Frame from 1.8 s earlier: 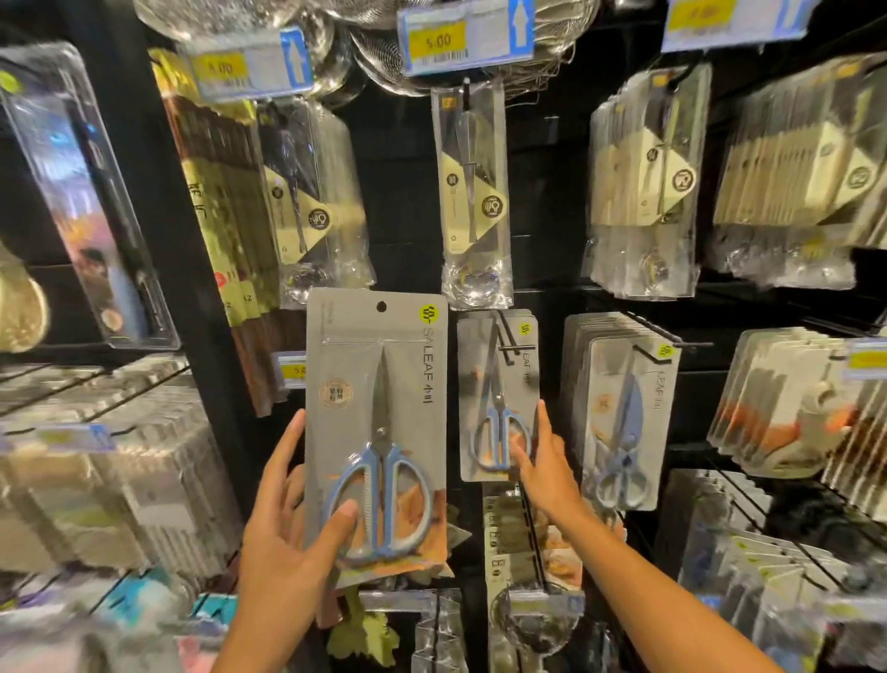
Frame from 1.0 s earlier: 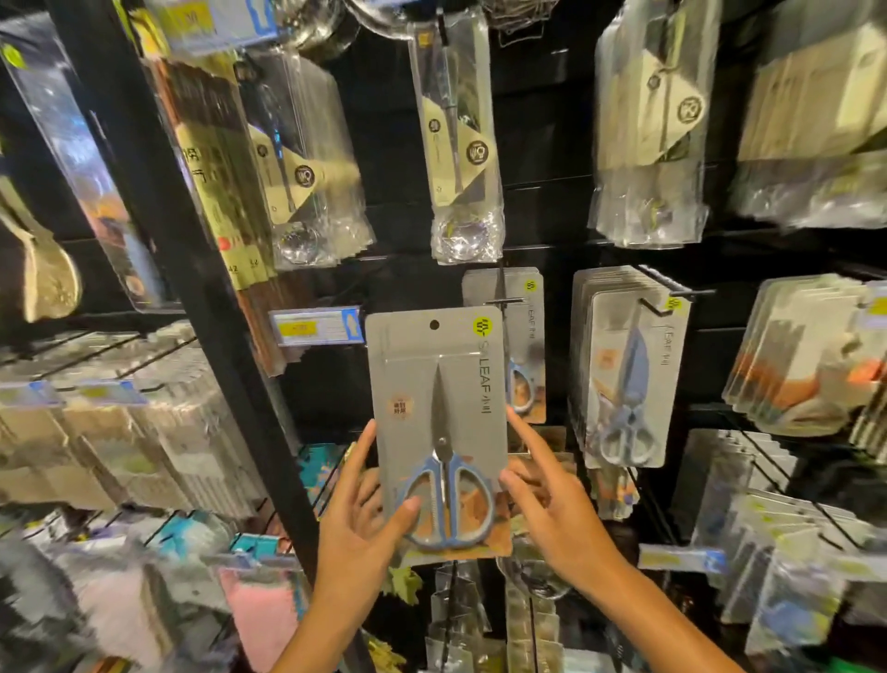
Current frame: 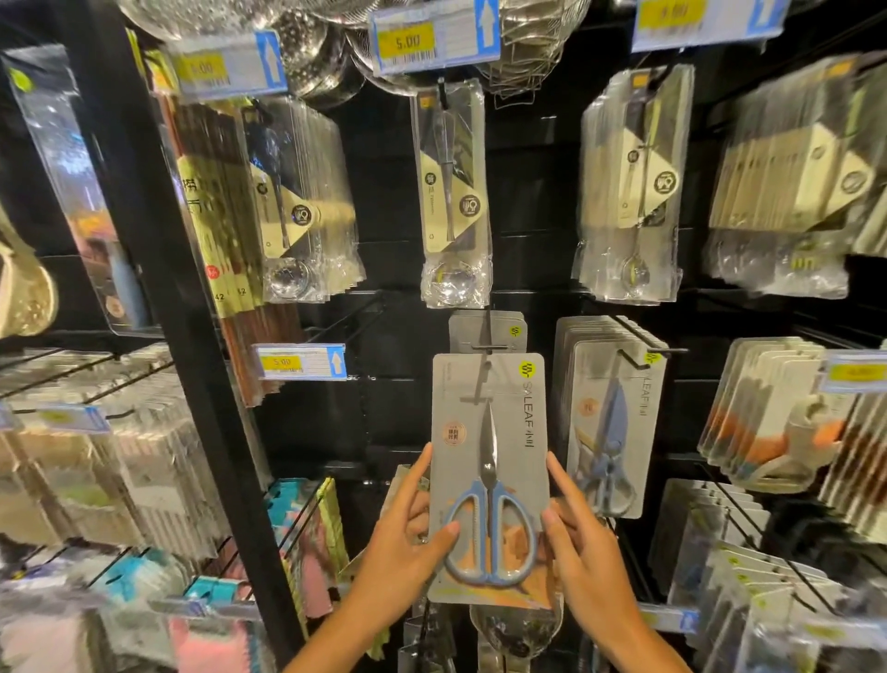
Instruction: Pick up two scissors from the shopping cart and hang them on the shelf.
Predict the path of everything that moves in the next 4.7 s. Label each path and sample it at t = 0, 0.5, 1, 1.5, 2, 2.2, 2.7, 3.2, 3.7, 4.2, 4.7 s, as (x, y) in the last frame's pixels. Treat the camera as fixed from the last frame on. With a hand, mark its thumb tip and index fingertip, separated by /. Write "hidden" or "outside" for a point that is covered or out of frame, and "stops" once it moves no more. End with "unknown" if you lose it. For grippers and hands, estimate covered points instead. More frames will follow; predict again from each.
packaged blue-handled scissors: (489, 476) (482, 415) (484, 385) (484, 385) hidden hidden hidden hidden hidden hidden hidden
left hand: (468, 519)/(430, 447) (483, 465)/(444, 396) (456, 468)/(445, 413) (353, 637)/(366, 566) outside outside unknown
right hand: (542, 509)/(546, 453) (492, 472)/(534, 404) (484, 469)/(523, 423) (399, 611)/(386, 563) outside outside outside outside outside outside outside

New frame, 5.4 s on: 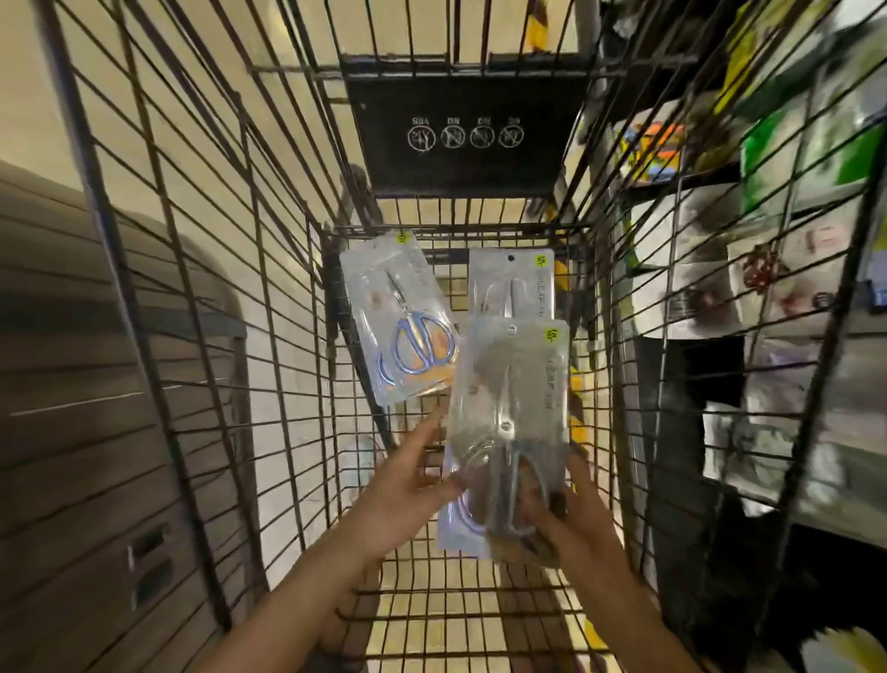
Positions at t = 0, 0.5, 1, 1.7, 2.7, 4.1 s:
packaged blue-handled scissors: (507, 437) (447, 391) (402, 375) (399, 426) hidden hidden
packaged blue-handled scissors: (511, 291) (511, 291) (504, 328) (527, 454) hidden hidden
left hand: (477, 477)/(458, 406) (425, 439)/(396, 359) (390, 429)/(353, 347) (386, 487)/(344, 396) unknown
right hand: (518, 496)/(533, 445) (486, 427)/(496, 382) (493, 381)/(551, 342) (526, 465)/(530, 443) unknown

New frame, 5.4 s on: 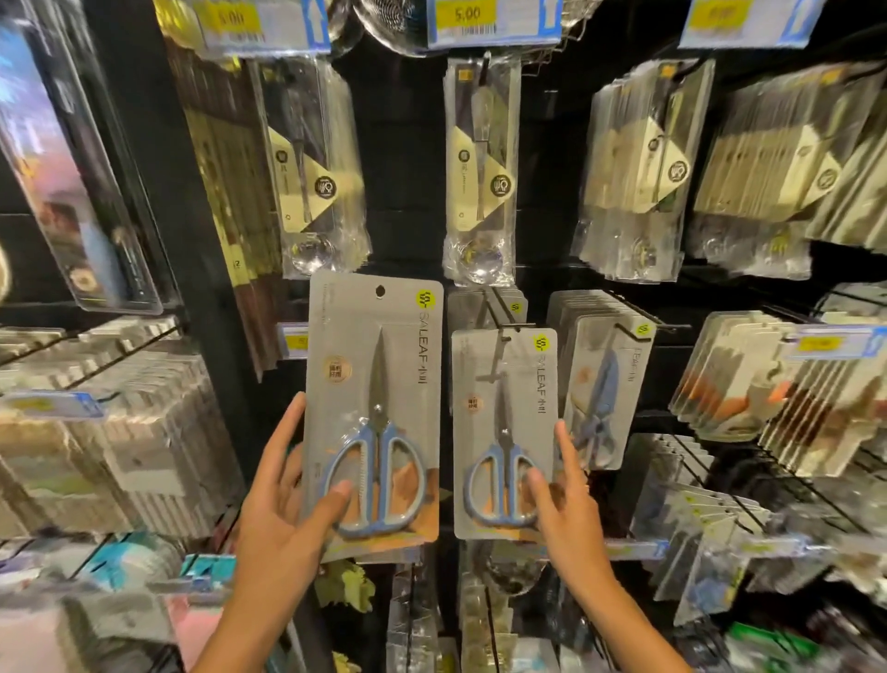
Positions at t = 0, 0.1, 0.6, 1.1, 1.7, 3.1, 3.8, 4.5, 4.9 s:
packaged blue-handled scissors: (374, 413) (370, 407) (357, 390) (362, 380) (431, 436) (494, 392) (494, 369) hidden hidden
packaged blue-handled scissors: (504, 433) (499, 426) (488, 379) (477, 367) (477, 367) hidden hidden hidden hidden
left hand: (363, 475)/(300, 397) (359, 463)/(295, 387) (332, 458)/(283, 373) (340, 453)/(284, 373) (407, 496)/(367, 409) (495, 449)/(452, 368) (437, 526)/(431, 467) outside unknown
right hand: (532, 469)/(565, 421) (525, 459)/(559, 415) (510, 427)/(534, 372) (464, 441)/(480, 389) (487, 478)/(495, 415) (499, 431)/(544, 378) (476, 508)/(475, 468) outside outside

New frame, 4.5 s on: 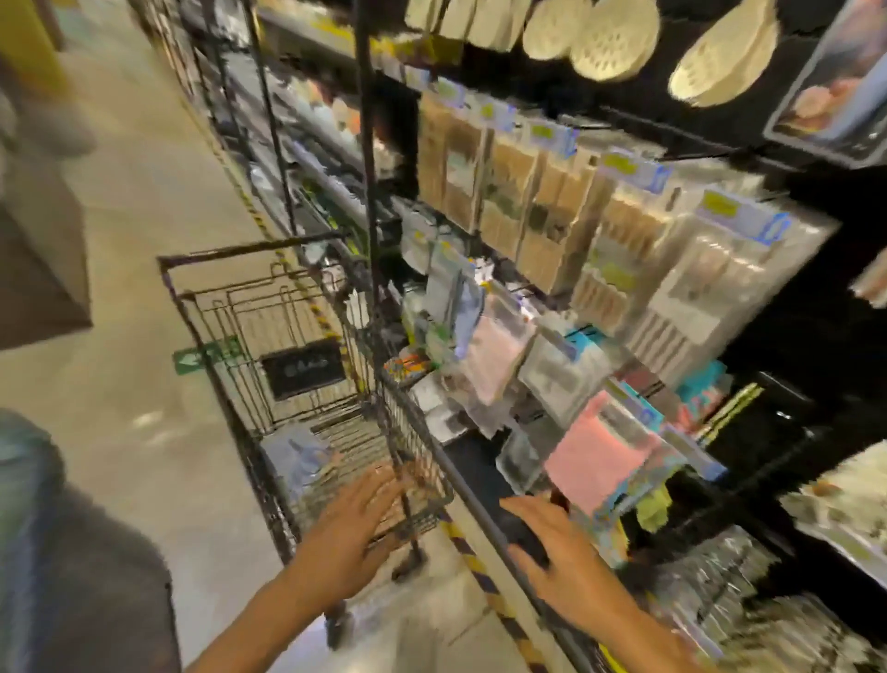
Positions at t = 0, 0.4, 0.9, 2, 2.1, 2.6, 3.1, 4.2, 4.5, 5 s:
packaged blue-handled scissors: (298, 455) (298, 455) (298, 455) (298, 455) (298, 455) (301, 451) (345, 443) (355, 425) (351, 398) (398, 397)
packaged blue-handled scissors: hidden hidden hidden hidden hidden (287, 463) (295, 451) (304, 432) (293, 393) (306, 374)
left hand: (403, 531)/(413, 479) (265, 550)/(264, 500) (306, 482)/(295, 451) (318, 486)/(303, 476) (319, 495)/(301, 480) (319, 485)/(300, 473) (317, 465)/(295, 475) (316, 456)/(290, 438) (299, 419)/(270, 392) (308, 409)/(270, 364)
right hand: (514, 552)/(505, 507) (380, 512)/(376, 474) (377, 428)/(365, 405) (337, 464)/(334, 448) (320, 455)/(326, 442) (309, 452)/(319, 440) (354, 448)/(361, 441) (361, 436)/(372, 420) (365, 406)/(366, 400) (402, 425)/(427, 393)

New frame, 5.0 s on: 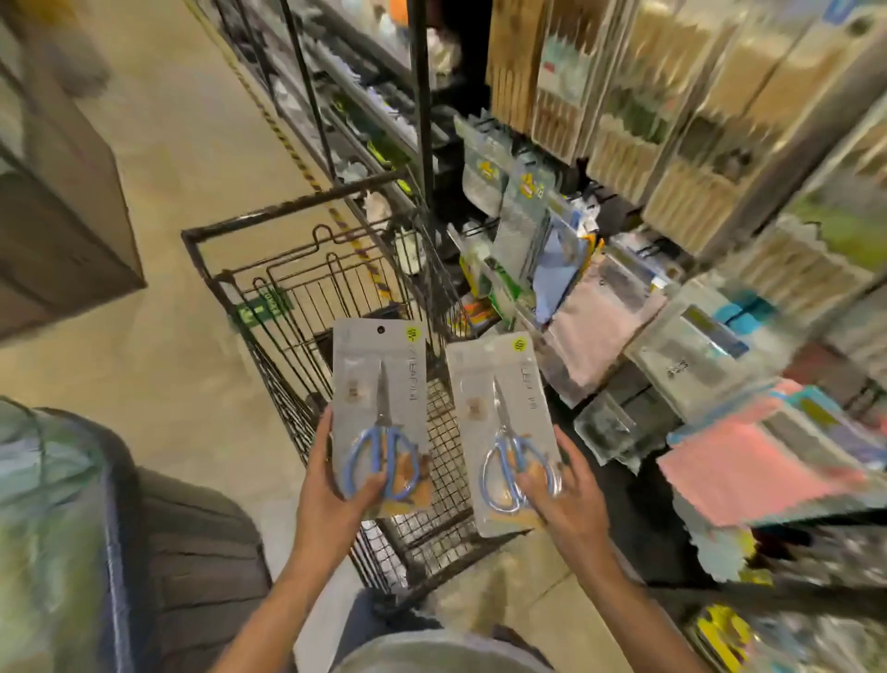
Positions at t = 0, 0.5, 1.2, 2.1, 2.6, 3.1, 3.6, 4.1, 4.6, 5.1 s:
packaged blue-handled scissors: (502, 432) (771, 534) outside hidden outside outside outside outside outside outside
packaged blue-handled scissors: (381, 416) (608, 468) outside hidden hidden hidden hidden hidden hidden hidden
left hand: (391, 471)/(334, 404) (601, 552)/(550, 443) outside unknown
right hand: (515, 479)/(543, 429) (748, 598)/(814, 544) outside unknown

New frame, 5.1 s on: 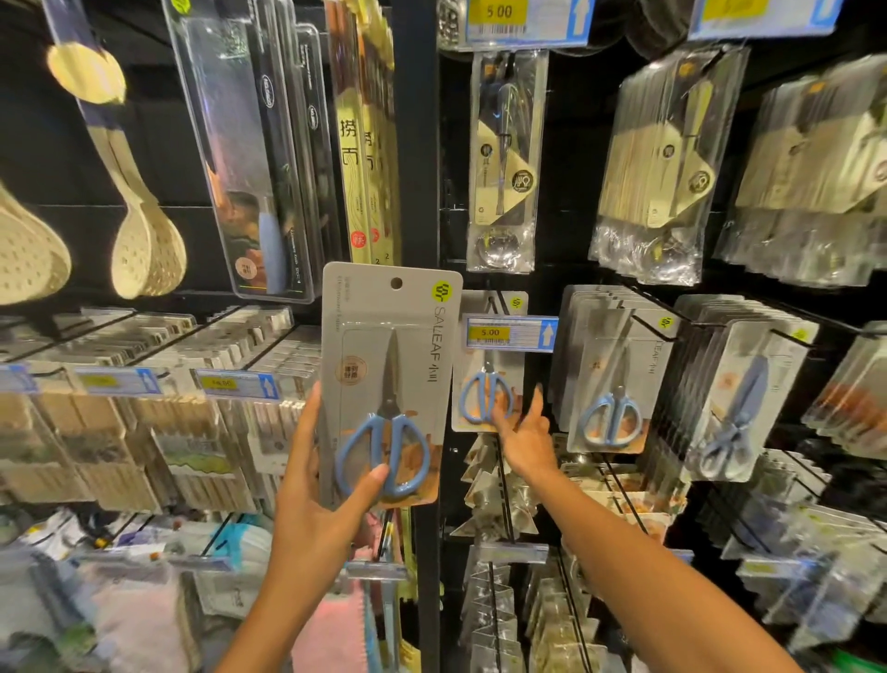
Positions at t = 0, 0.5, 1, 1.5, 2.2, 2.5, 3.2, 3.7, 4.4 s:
packaged blue-handled scissors: (489, 364) (496, 302) (496, 302) (496, 302) (496, 302) (496, 302) (496, 302) (496, 302) hidden
packaged blue-handled scissors: (388, 384) (406, 405) (482, 429) (546, 484) (503, 426) (504, 422) (501, 418) (495, 388) (492, 365)
left hand: (385, 471)/(319, 381) (406, 490)/(336, 403) (458, 513)/(403, 414) (443, 362)/(409, 299) (444, 365)/(409, 302) (443, 365)/(408, 302) (444, 364)/(410, 303) stops
right hand: (491, 407)/(537, 384) (468, 461)/(475, 404) (529, 490)/(544, 430) (590, 529)/(599, 476) (545, 462)/(557, 414) (544, 455)/(555, 409) (537, 448)/(548, 407) (527, 421)/(522, 416) (519, 389)/(527, 359)

